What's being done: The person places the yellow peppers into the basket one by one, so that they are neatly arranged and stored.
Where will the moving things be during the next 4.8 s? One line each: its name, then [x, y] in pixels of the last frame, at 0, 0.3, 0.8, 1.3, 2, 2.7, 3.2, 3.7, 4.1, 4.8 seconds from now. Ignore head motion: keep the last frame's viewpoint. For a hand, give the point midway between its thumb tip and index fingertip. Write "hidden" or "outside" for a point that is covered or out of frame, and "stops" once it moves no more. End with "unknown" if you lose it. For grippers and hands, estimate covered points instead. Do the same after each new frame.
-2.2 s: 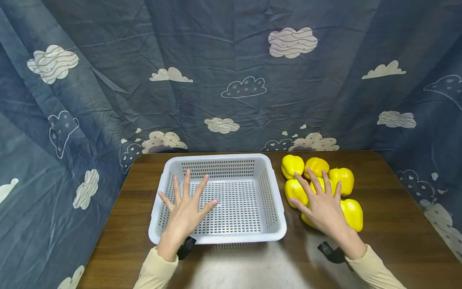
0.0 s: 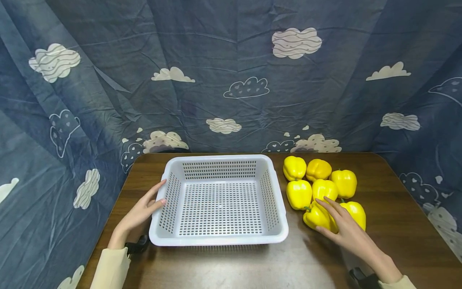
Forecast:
yellow bell pepper: [318, 218] [318, 221] [314, 226] [313, 226] [308, 213] [294, 194] [272, 188] [252, 184] [238, 182] [217, 181]
right hand: [321, 213] [322, 218] [321, 225] [318, 225] [314, 213] [302, 193] [281, 187] [261, 183] [247, 182] [225, 180]

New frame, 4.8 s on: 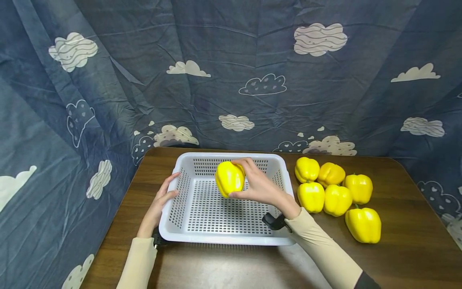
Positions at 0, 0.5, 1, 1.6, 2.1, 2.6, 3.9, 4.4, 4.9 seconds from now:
yellow bell pepper: [230, 179] [218, 177] [205, 180] [202, 182] [199, 184] [196, 187] stops
right hand: [237, 179] [225, 176] [213, 179] [209, 180] [205, 182] [206, 182] [242, 170] [269, 171] [300, 180]

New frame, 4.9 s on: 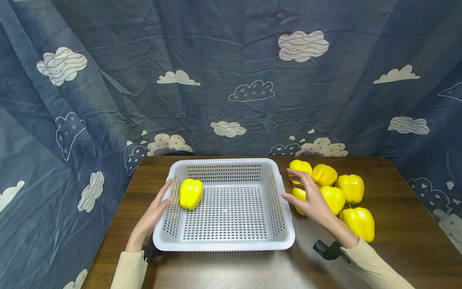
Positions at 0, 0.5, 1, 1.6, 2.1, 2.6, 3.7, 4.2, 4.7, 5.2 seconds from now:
yellow bell pepper: [300, 197] [300, 197] [300, 197] [305, 199] [302, 203] [302, 203] [307, 192] [302, 186] [293, 181] [272, 180]
right hand: [291, 182] [309, 188] [312, 193] [312, 195] [308, 201] [309, 202] [314, 191] [309, 184] [299, 179] [279, 178]

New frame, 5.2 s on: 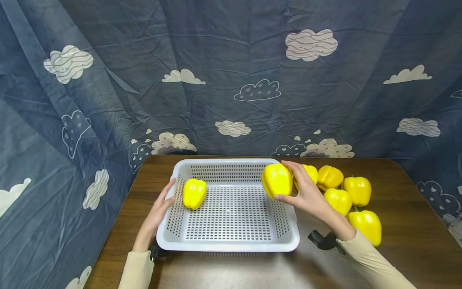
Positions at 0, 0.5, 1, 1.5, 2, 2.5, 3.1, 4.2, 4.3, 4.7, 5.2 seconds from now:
yellow bell pepper: [277, 181] [261, 183] [247, 183] [231, 183] [221, 186] [218, 189] [218, 191] stops
right hand: [284, 179] [267, 181] [253, 180] [237, 181] [226, 184] [223, 187] [224, 189] [225, 187] [226, 186] [228, 181] [237, 174]

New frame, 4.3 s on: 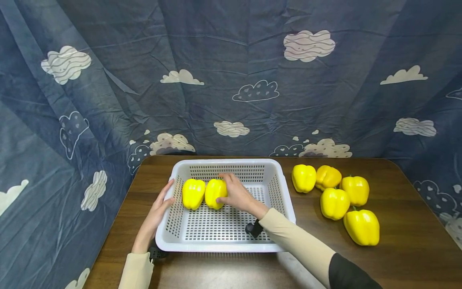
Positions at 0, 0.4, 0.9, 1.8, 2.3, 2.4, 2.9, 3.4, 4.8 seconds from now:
right hand: [225, 186] [227, 182] [236, 174] [277, 167] [293, 169] [297, 170] [304, 172] [308, 173] [309, 178]

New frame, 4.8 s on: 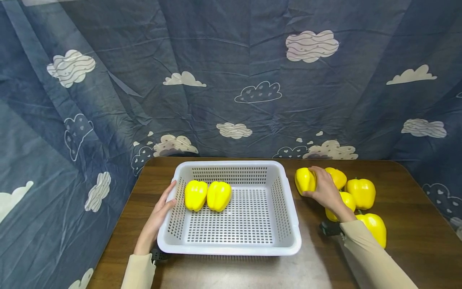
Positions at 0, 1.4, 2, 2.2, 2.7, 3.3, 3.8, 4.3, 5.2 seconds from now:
yellow bell pepper: [306, 181] [308, 178] [293, 179] [286, 181] [272, 180] [254, 181] [246, 184] [244, 186] [242, 193]
right hand: [312, 180] [316, 176] [301, 177] [294, 178] [279, 177] [260, 179] [252, 182] [249, 184] [247, 188]

